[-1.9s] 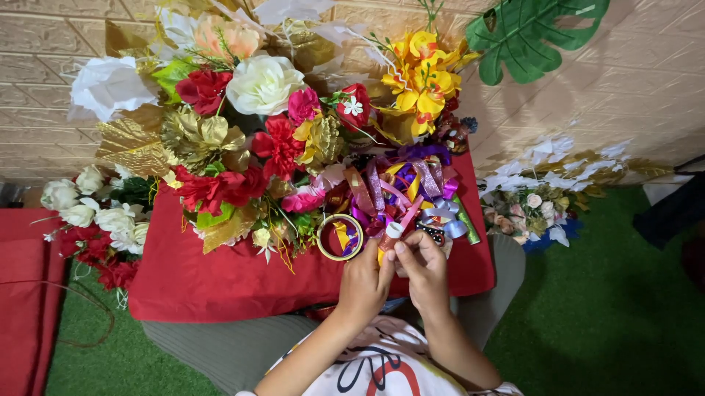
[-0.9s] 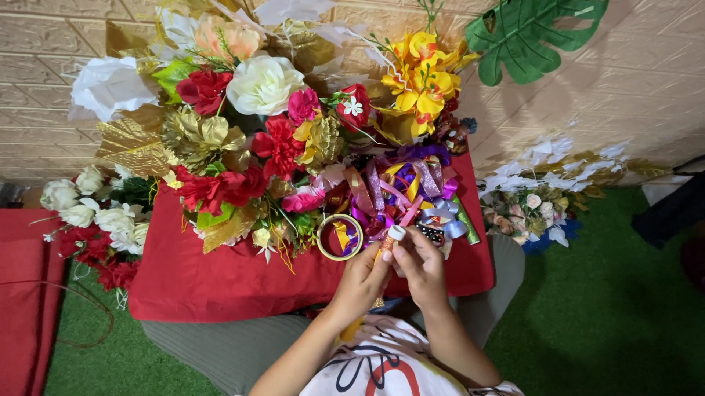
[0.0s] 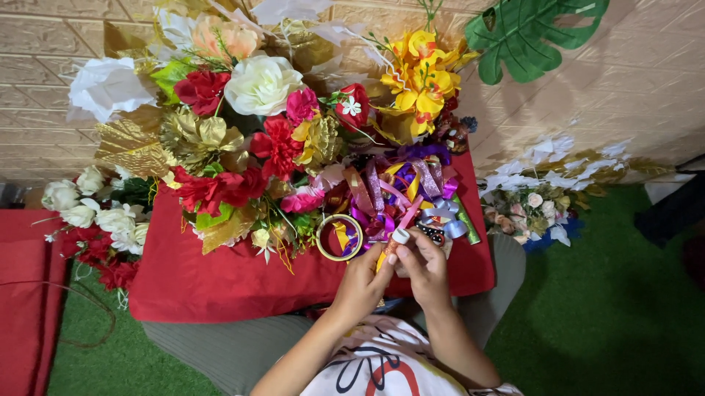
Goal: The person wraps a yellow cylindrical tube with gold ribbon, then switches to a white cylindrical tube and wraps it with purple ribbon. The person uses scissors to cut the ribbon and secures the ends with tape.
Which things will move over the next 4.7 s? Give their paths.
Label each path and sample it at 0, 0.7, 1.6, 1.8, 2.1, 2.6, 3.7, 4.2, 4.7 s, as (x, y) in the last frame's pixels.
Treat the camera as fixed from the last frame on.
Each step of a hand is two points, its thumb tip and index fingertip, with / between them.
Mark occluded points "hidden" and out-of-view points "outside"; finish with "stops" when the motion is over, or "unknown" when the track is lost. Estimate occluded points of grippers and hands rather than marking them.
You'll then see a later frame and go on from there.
yellow tube with white tip: (380, 264) (376, 261) (355, 258) (366, 255) (340, 247) (341, 227) (352, 194) (351, 194) (362, 189)
rose-gold glitter ribbon: (359, 190) (359, 190) (359, 190) (359, 190) (359, 190) (356, 181) (376, 179) (376, 179) (385, 187)
left hand: (392, 256)/(390, 267) (384, 252)/(390, 260) (344, 235)/(357, 234) (351, 229)/(370, 229) (329, 224)/(338, 217) (360, 200)/(350, 201) (375, 197)/(368, 184) (380, 193)/(376, 183) (377, 177)/(384, 179)
right hand: (396, 250)/(391, 240) (401, 248)/(397, 219) (356, 292)/(349, 265) (372, 282)/(366, 262) (383, 234)/(377, 227) (367, 182)/(360, 175) (404, 167)/(396, 166) (397, 175)/(391, 169) (403, 175)/(402, 176)

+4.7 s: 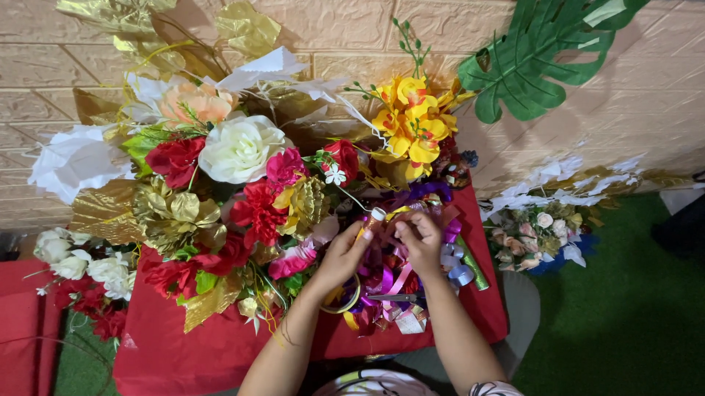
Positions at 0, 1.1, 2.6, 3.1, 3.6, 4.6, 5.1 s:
rose-gold glitter ribbon: (382, 233) (390, 227) (386, 219) stops
left hand: (372, 231)/(380, 231) (371, 237)/(366, 233) (381, 244)/(359, 220) (381, 236)/(372, 213) (372, 232)/(370, 207) (371, 232)/(373, 216) (369, 232)/(374, 213)
right hand: (400, 222)/(400, 222) (404, 208)/(396, 205) (395, 215)/(391, 202) (387, 215)/(386, 200) (386, 220)/(388, 200) stops

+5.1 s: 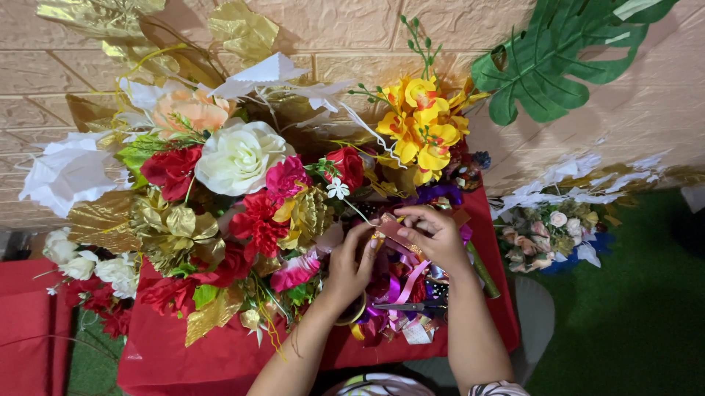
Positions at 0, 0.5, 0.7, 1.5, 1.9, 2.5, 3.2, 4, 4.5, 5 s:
yellow tube with white tip: (367, 257) (368, 258) (367, 259) (368, 259) (367, 259) (367, 259) (368, 256) (382, 265) (379, 264) (379, 260)
left hand: (374, 242)/(380, 223) (376, 242)/(386, 227) (375, 242)/(384, 226) (376, 241)/(383, 223) (376, 243)/(389, 230) (379, 243)/(390, 229) (379, 246)/(385, 227) (390, 259)/(396, 243) stops
right hand: (398, 230)/(397, 209) (400, 231)/(400, 210) (403, 231)/(403, 209) (403, 232)/(402, 211) (404, 232)/(404, 211) (403, 231)/(403, 210) (403, 230)/(401, 209) (399, 231)/(399, 227) (418, 219)/(400, 222) (398, 247)/(400, 200)

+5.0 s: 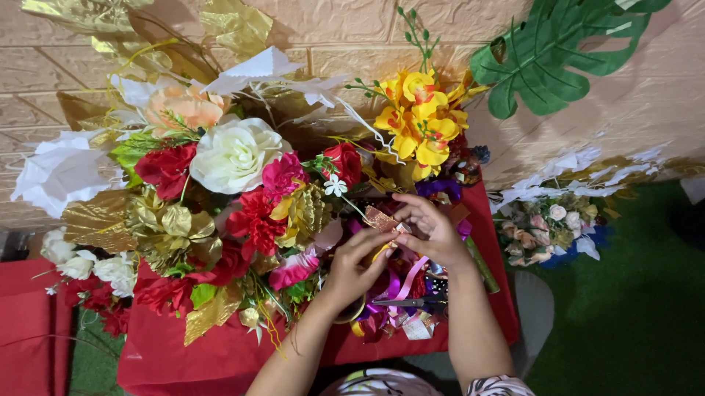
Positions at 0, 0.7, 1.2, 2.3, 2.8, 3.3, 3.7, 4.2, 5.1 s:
yellow tube with white tip: (379, 255) (373, 255) (376, 254) (370, 251) (366, 260) (361, 263) (358, 269) (361, 274) (361, 276)
rose-gold glitter ribbon: (381, 220) (378, 222) (378, 225) (385, 234) (389, 232) (383, 229) stops
left hand: (390, 251)/(397, 235) (390, 249)/(393, 242) (394, 247)/(390, 254) (385, 248)/(388, 248) (379, 239)/(386, 249) (374, 238)/(383, 241) (370, 236)/(380, 243) (373, 238)/(385, 245) (375, 235)/(387, 242)
right hand: (398, 242)/(400, 195) (396, 242)/(400, 194) (397, 242)/(396, 195) (398, 243)/(397, 198) (402, 239)/(399, 198) (399, 226)/(392, 200) (397, 219)/(392, 190) (392, 240)/(391, 192) (389, 235)/(394, 186)

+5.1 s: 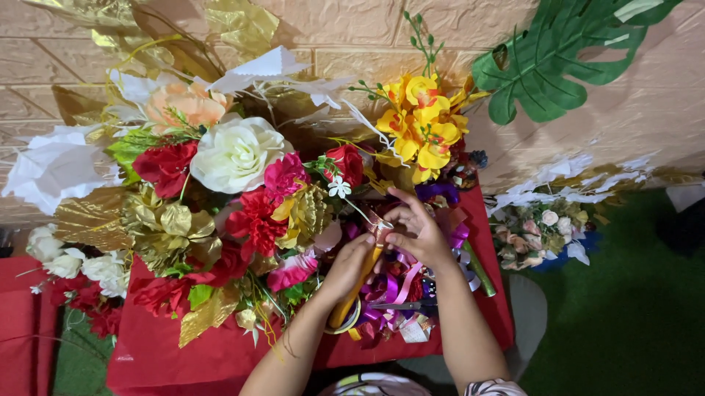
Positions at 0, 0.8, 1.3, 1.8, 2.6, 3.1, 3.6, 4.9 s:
yellow tube with white tip: (358, 278) (362, 277) (361, 277) (361, 277) (362, 277) (371, 263) (381, 268) (378, 264)
rose-gold glitter ribbon: (381, 235) (383, 238) (382, 237) (383, 236) (383, 236) (383, 235) (383, 237) (393, 255)
left hand: (373, 238)/(385, 245) (374, 240)/(386, 247) (373, 239)/(383, 246) (384, 242)/(384, 256) (382, 239)/(383, 260) (390, 251)/(384, 269) (400, 270)/(390, 279) (393, 267)/(386, 275)
right hand: (387, 238)/(393, 189) (390, 242)/(397, 186) (391, 244)/(398, 185) (389, 246)/(397, 186) (392, 241)/(398, 183) (406, 238)/(397, 189) (393, 248)/(396, 191) (396, 253)/(393, 200)

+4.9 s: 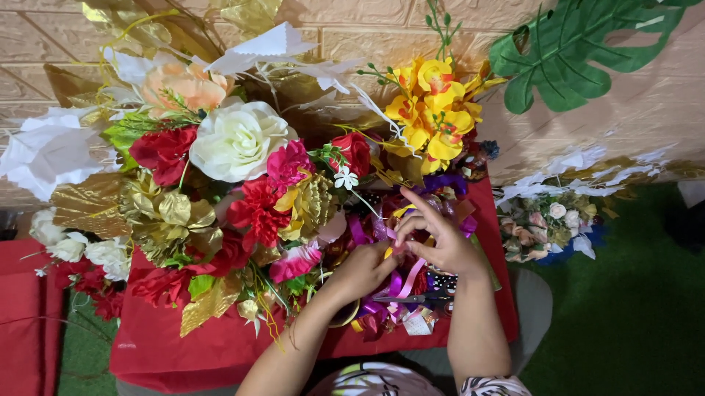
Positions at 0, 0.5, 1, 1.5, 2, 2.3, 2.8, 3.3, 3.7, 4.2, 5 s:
yellow tube with white tip: (384, 257) (380, 254) (371, 248) (367, 256) (366, 263) (369, 265) (373, 271) (400, 278) (413, 264) (415, 261) (409, 256)
rose-gold glitter ribbon: (400, 249) (403, 246) (392, 229) (389, 227) (382, 231) (386, 234) (386, 235) (392, 231) (371, 230) stops
left hand: (400, 261)/(392, 269) (392, 247)/(385, 266) (387, 239)/(383, 254) (383, 233)/(383, 251) (377, 226)/(380, 250) (380, 237)/(386, 249) (375, 230)/(385, 220) (381, 235)/(380, 222) (383, 243)/(376, 207) (392, 242)/(385, 220) (387, 238)/(381, 224)
right hand: (403, 247)/(402, 192) (413, 244)/(412, 191) (420, 225)/(422, 184) (396, 230)/(411, 174) (390, 234)/(404, 177) (394, 244)/(407, 177) (394, 239)/(428, 172) (410, 237)/(449, 177) (393, 240)/(435, 175) (396, 237)/(435, 176) (391, 238)/(393, 219)

